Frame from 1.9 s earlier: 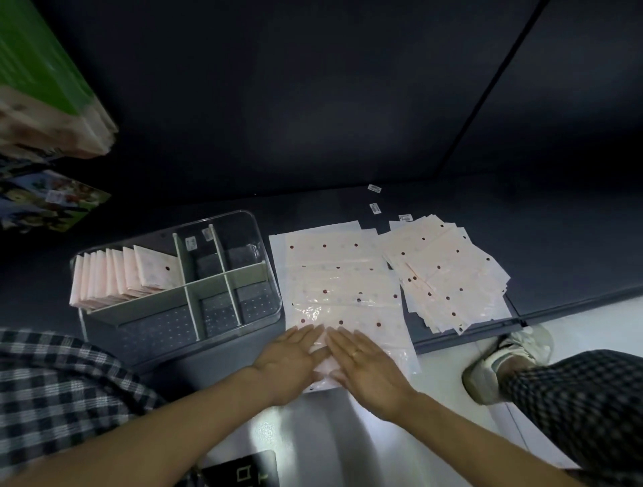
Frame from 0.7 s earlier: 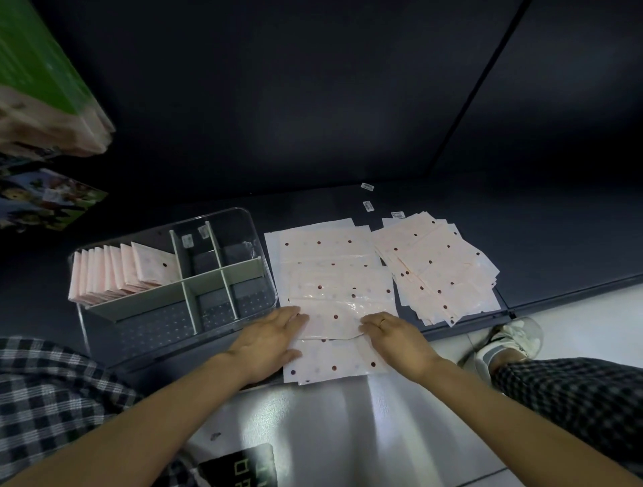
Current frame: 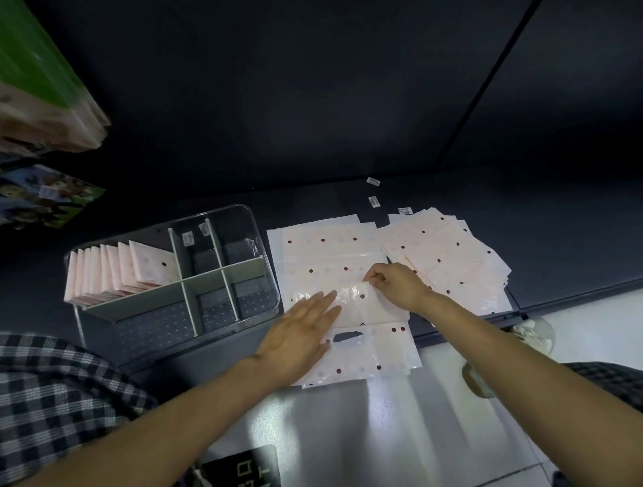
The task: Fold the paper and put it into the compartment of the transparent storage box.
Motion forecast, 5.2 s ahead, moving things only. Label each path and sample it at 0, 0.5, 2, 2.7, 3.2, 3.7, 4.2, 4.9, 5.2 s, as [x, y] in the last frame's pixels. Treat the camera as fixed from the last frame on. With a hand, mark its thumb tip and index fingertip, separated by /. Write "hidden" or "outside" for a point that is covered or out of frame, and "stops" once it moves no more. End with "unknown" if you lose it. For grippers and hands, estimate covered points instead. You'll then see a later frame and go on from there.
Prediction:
pink polka-dot bag: [350, 305] [349, 304] [336, 330] [324, 326] [320, 322] [317, 321] [317, 321] [313, 314] [264, 303]
left hand: [330, 336]/[339, 296] [333, 356]/[341, 320] [348, 372]/[351, 345] [309, 348]/[309, 351] [323, 390]/[329, 338] [312, 390]/[327, 344] [306, 385]/[318, 350] [307, 319]/[304, 319] [255, 271]/[245, 292]
right hand: [376, 277]/[366, 281] [338, 341]/[336, 321] [363, 368]/[379, 365] [337, 319]/[346, 331] [335, 315]/[351, 329] [344, 377]/[337, 346] [352, 354]/[348, 343] [342, 313]/[328, 303] [283, 282]/[278, 276]

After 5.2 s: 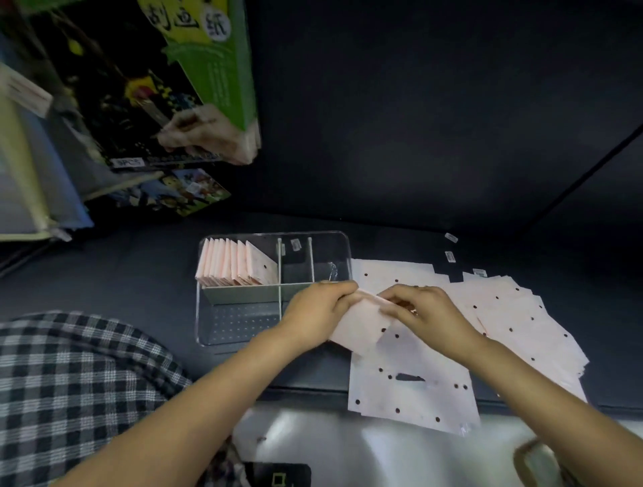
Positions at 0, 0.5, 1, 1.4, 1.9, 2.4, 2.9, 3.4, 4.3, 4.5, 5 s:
pink polka-dot bag: [361, 323] [280, 242] [273, 250] [252, 255] [258, 260] [263, 264] stops
pink polka-dot bag: [407, 347] [407, 347] [407, 347] [407, 347] [407, 347] [408, 345] [422, 339] [412, 340] stops
left hand: [359, 294]/[350, 309] [246, 263]/[247, 259] [242, 255]/[243, 264] [239, 262]/[244, 256] [270, 270]/[269, 256] [355, 428]/[378, 386] [383, 378]/[373, 381] [399, 355]/[409, 339] [366, 383]/[367, 353] [369, 382]/[370, 357] [389, 374]/[398, 341]
right hand: [381, 309]/[375, 303] [301, 233]/[304, 237] [289, 238]/[290, 242] [253, 251]/[263, 276] [386, 327]/[379, 322] [446, 445]/[441, 426] [468, 385]/[473, 392] [454, 302]/[456, 299] [478, 408]/[478, 395] [458, 392]/[460, 377] [469, 374]/[449, 363]

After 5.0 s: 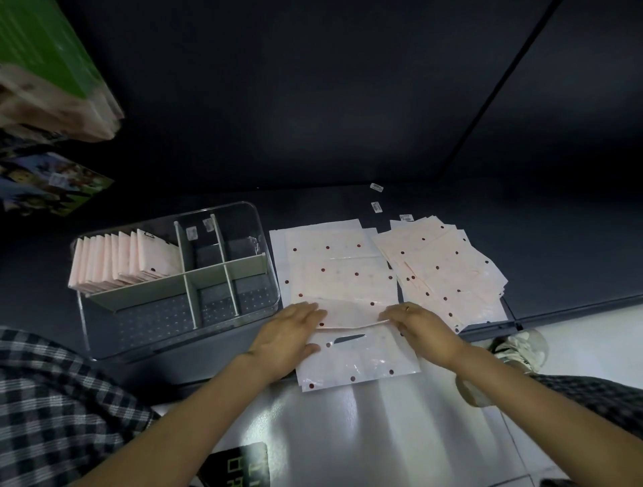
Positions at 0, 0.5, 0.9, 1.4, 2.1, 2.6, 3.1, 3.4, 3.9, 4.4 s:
pink polka-dot bag: [346, 295] [361, 307] [351, 306] [349, 312] [350, 312] [343, 327] [337, 324] [330, 321] [337, 324] [332, 321]
left hand: [320, 339]/[326, 304] [321, 312]/[335, 282] [344, 355]/[346, 317] [296, 381]/[300, 351] [307, 346]/[310, 314] [338, 375]/[343, 343] [328, 398]/[333, 361] [329, 392]/[331, 357] [320, 384]/[326, 344] [328, 379]/[329, 333]
right hand: [399, 320]/[380, 314] [390, 288]/[379, 284] [345, 351]/[348, 326] [404, 338]/[406, 332] [420, 328]/[411, 327] [348, 358]/[354, 356] [308, 307]/[325, 296] [327, 324]/[325, 311] [367, 378]/[362, 350] [364, 373]/[348, 341]

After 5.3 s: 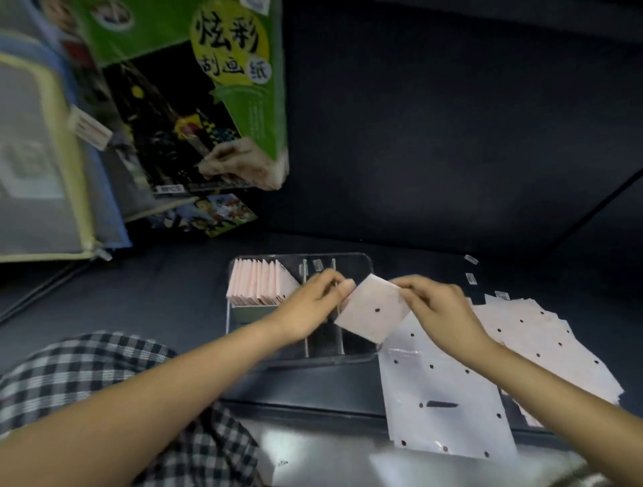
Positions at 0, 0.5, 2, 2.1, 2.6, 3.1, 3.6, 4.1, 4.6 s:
pink polka-dot bag: [374, 308] [307, 272] hidden [292, 279] stops
pink polka-dot bag: [437, 372] [437, 372] [437, 372] [437, 372] [440, 374] [458, 370] [451, 357] [443, 357] [444, 360]
left hand: [351, 285]/[349, 293] [275, 280]/[277, 272] [300, 284]/[305, 277] [328, 302]/[333, 292] [400, 448]/[414, 411] [431, 399]/[425, 408] [426, 371]/[439, 348] [422, 418]/[427, 379] [392, 403]/[395, 373]
right hand: [402, 290]/[385, 285] [325, 257]/[325, 262] [354, 298]/[351, 296] [398, 335]/[397, 324] [479, 470]/[469, 440] [493, 415]/[507, 422] [458, 319]/[459, 322] [423, 424]/[430, 396] [499, 437]/[498, 409]

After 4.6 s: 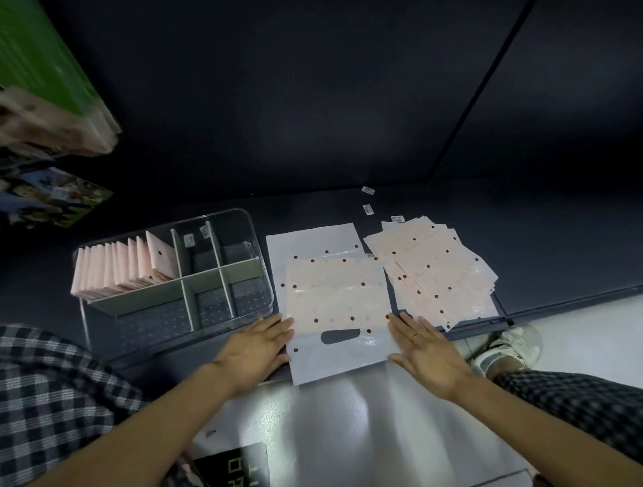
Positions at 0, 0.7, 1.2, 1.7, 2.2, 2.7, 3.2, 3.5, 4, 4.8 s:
pink polka-dot bag: [339, 295] [337, 294] [344, 302] [346, 300] [344, 300] [343, 302] [343, 301] [345, 305] [322, 314] [315, 313]
left hand: [294, 349]/[297, 320] [304, 341]/[306, 312] [316, 327]/[324, 296] [328, 330]/[332, 295] [327, 342]/[335, 308] [302, 337]/[302, 309] [298, 326]/[294, 314] [310, 333]/[315, 306] [324, 344]/[323, 350] [320, 337]/[316, 321]
right hand: [391, 350]/[395, 324] [410, 347]/[383, 318] [384, 311]/[381, 318] [377, 281]/[375, 287] [337, 347]/[339, 320] [394, 331]/[394, 326] [408, 338]/[399, 327] [399, 332]/[401, 328] [321, 343]/[329, 333] [329, 304]/[336, 313]

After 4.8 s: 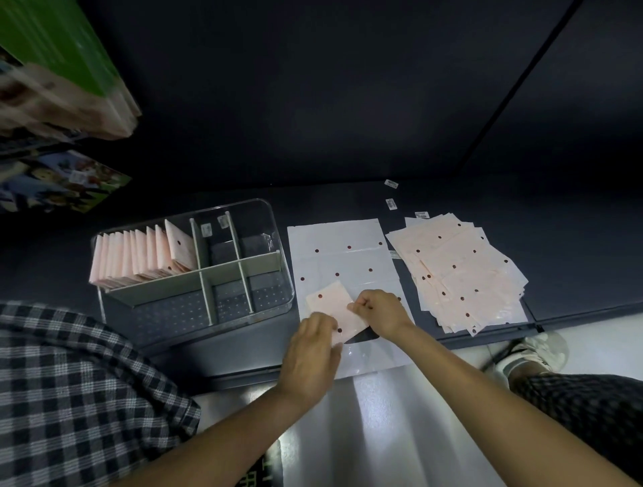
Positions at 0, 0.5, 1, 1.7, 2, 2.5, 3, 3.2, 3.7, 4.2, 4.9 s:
pink polka-dot bag: [337, 311] [335, 312] [333, 314] [332, 312] [330, 303] [262, 253] [204, 216] [187, 219] [175, 238] [167, 242] [172, 247]
left hand: [341, 337]/[337, 320] [339, 385]/[340, 334] [341, 387]/[337, 338] [339, 370]/[337, 333] [339, 347]/[338, 314] [240, 258]/[246, 258] [170, 253]/[178, 243] [164, 252]/[166, 247] [165, 251]/[168, 241] [166, 249]/[169, 239] [287, 333]/[300, 312]
right hand: [350, 302]/[357, 311] [355, 299]/[360, 302] [365, 368]/[360, 332] [380, 347]/[353, 327] [375, 328]/[359, 316] [292, 243]/[288, 237] [227, 216]/[227, 219] [212, 218]/[213, 221] [193, 234]/[193, 237] [172, 232]/[186, 256] [372, 393]/[366, 338]

